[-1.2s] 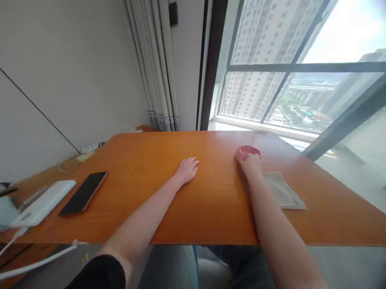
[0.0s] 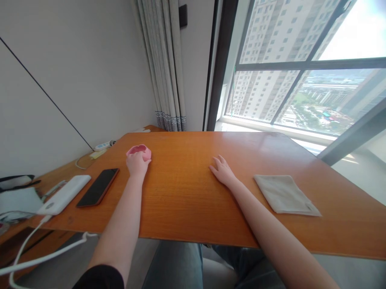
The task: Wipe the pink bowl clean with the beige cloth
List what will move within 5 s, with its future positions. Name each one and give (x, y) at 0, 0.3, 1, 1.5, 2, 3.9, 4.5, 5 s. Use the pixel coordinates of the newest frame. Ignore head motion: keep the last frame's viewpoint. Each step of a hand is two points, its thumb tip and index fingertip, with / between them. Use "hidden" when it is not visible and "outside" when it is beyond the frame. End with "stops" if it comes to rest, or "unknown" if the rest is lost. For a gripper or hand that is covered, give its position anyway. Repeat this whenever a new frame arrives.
pink bowl: (139, 154) (142, 156) (142, 157) (142, 157) (142, 157) hidden (209, 160) (211, 162)
beige cloth: (285, 195) (285, 195) (283, 191) (172, 186) (127, 185) stops
left hand: (150, 160)/(144, 155) (152, 162)/(148, 156) (183, 164)/(183, 160) (164, 191)/(171, 183) (139, 177)/(141, 174) unknown
right hand: (211, 166)/(214, 158) (211, 167)/(213, 159) (268, 190)/(265, 187) (214, 184)/(209, 178) (215, 166)/(217, 161) (206, 161)/(204, 161) (216, 152)/(212, 150) (217, 156)/(212, 152)

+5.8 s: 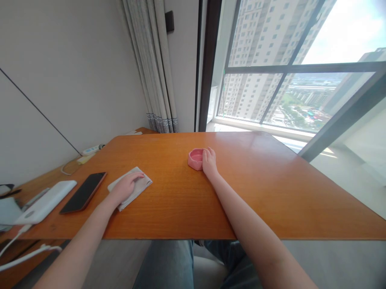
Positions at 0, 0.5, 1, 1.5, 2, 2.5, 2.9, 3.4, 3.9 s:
pink bowl: (197, 159) (197, 158) (197, 158) (197, 158) (197, 158) (185, 154) stops
beige cloth: (130, 187) (139, 189) (193, 157) (217, 142) (196, 159) (185, 165) (187, 164) (189, 164) (186, 165)
left hand: (132, 181)/(141, 177) (138, 180)/(139, 176) (185, 152)/(188, 151) (180, 156)/(180, 159) (186, 160)/(184, 157) (183, 154)/(184, 149) (183, 154)/(183, 152) (185, 156)/(180, 154) (182, 154)/(178, 151)
right hand: (205, 152)/(201, 150) (206, 150)/(204, 146) (210, 142)/(193, 151) (216, 143)/(214, 138) (192, 164)/(194, 160) (185, 167)/(184, 168) (186, 171)/(185, 166) (190, 166)/(185, 165) (188, 167)/(186, 168)

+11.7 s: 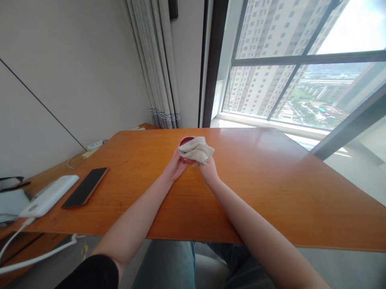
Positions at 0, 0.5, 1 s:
pink bowl: (188, 150) (184, 149) (192, 159)

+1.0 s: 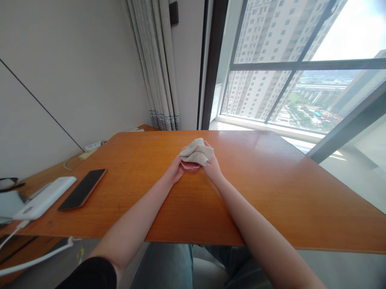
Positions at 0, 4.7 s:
beige cloth: (197, 153) (207, 153)
right hand: (194, 157)/(198, 143) (206, 149)/(202, 148)

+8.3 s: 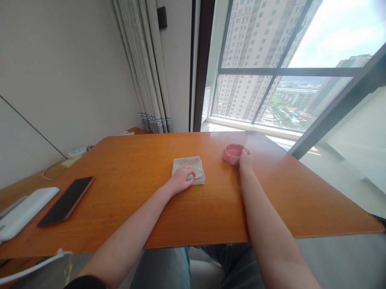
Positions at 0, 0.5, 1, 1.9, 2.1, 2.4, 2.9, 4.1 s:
left hand: (194, 180)/(196, 179) (192, 182)/(194, 180) (192, 177)/(192, 175) (193, 181)/(193, 179) (193, 179)/(193, 179) (178, 159)/(179, 159) (165, 157)/(164, 149) (164, 159)/(164, 161)

